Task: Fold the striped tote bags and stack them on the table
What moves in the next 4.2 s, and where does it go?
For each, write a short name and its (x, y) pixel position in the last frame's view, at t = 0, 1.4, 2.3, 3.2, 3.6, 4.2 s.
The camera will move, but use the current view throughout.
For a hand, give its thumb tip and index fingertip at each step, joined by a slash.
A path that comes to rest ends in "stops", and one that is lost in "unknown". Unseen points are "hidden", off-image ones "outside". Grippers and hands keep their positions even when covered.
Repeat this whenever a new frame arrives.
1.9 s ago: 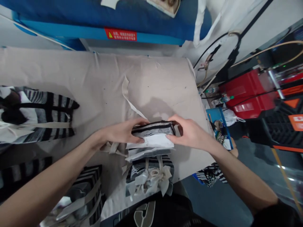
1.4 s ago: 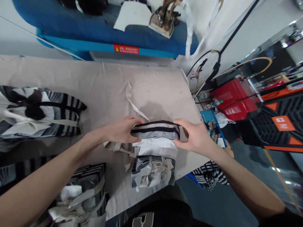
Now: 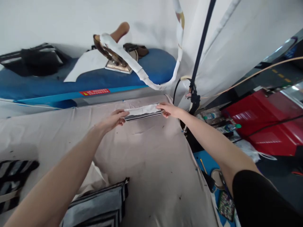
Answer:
striped fabric stack with white top: (143, 113) (150, 104) (151, 103) (148, 105) stops
striped fabric stack with grey top: (97, 206) (97, 206) (97, 206) (107, 200) (106, 196) (115, 191)
left hand: (131, 113)/(126, 113) (140, 103)/(137, 104) (149, 113)/(148, 104) (97, 207)/(104, 186) (79, 210)/(92, 195) (90, 217)/(101, 194)
right hand: (154, 107)/(158, 109) (161, 98)/(163, 101) (157, 112)/(154, 103) (126, 192)/(122, 189) (109, 203)/(114, 186) (109, 211)/(113, 195)

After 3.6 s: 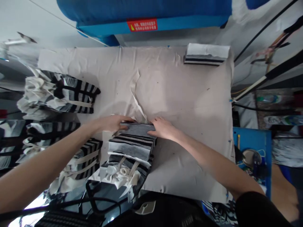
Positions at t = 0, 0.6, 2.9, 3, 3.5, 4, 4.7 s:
striped fabric stack with grey top: (137, 132) (143, 132) (160, 58) (160, 58) (164, 59) (162, 55) (166, 56)
left hand: (129, 127)/(135, 123) (135, 134)/(141, 126) (152, 45)/(149, 49) (153, 45)/(150, 49) unknown
right hand: (148, 132)/(150, 124) (148, 136)/(149, 129) (173, 50)/(177, 50) (173, 50)/(178, 50) (176, 48)/(181, 47) (169, 61)/(167, 48) (173, 69)/(174, 51)

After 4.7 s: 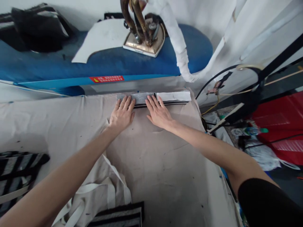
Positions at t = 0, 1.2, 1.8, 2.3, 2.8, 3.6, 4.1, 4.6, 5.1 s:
striped fabric stack with white top: (119, 217) (119, 217) (119, 217) outside outside outside stops
left hand: (134, 113)/(135, 98) (134, 113)/(135, 99) (129, 115)/(129, 97) outside outside unknown
right hand: (147, 115)/(144, 99) (178, 104)/(178, 93) (177, 112)/(176, 99) outside/(154, 221) outside/(138, 220) unknown

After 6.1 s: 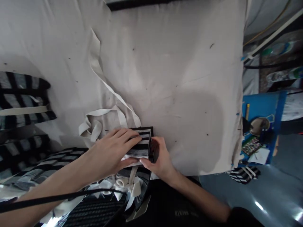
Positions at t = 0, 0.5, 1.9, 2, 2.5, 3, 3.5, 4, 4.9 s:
striped fabric stack with white top: (135, 143) (137, 145) (134, 153) (133, 154) (130, 155) (124, 161) (105, 173) (123, 155) outside
white fabric piece: (134, 158) hidden hidden hidden hidden hidden (95, 191) (114, 174) outside
left hand: (139, 158)/(143, 141) (140, 156)/(145, 143) (128, 160)/(143, 152) (126, 161)/(142, 153) (126, 163)/(139, 156) (125, 174)/(147, 151) (84, 179)/(109, 152) (93, 153)/(105, 126) outside
right hand: (141, 159)/(150, 140) (141, 161)/(150, 140) (139, 168)/(144, 143) (139, 171)/(144, 146) (134, 173)/(141, 140) (133, 175)/(135, 150) (122, 193)/(123, 163) (157, 171)/(158, 143) outside

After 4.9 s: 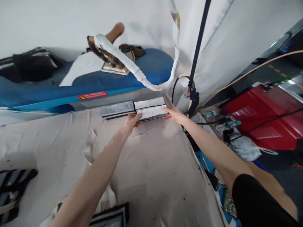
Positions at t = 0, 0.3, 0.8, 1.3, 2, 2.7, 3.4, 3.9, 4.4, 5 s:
striped fabric stack with grey top: (108, 217) (108, 217) (108, 217) (108, 217) outside outside (113, 179) (115, 139) (121, 119) (122, 119)
left hand: (143, 113)/(137, 116) (142, 113)/(137, 116) (140, 113)/(137, 117) (126, 123)/(124, 122) outside/(109, 208) outside/(106, 219) (93, 191)/(99, 171) (105, 140)/(102, 137) (109, 118)/(105, 117) (110, 118)/(104, 117)

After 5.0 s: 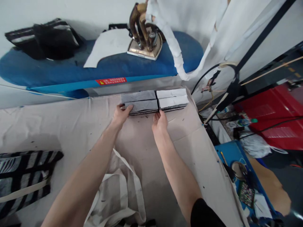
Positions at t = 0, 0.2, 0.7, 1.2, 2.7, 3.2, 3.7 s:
left hand: (131, 106)/(124, 104) (140, 115)/(138, 103) (146, 119)/(146, 107) (127, 117)/(126, 110) (149, 123)/(154, 113) (150, 128)/(155, 118) (120, 176)/(131, 164)
right hand: (160, 111)/(160, 111) (155, 117)/(156, 108) (147, 118)/(146, 107) (158, 117)/(158, 117) (171, 113)/(169, 101) (180, 106)/(180, 100) (188, 150)/(183, 141)

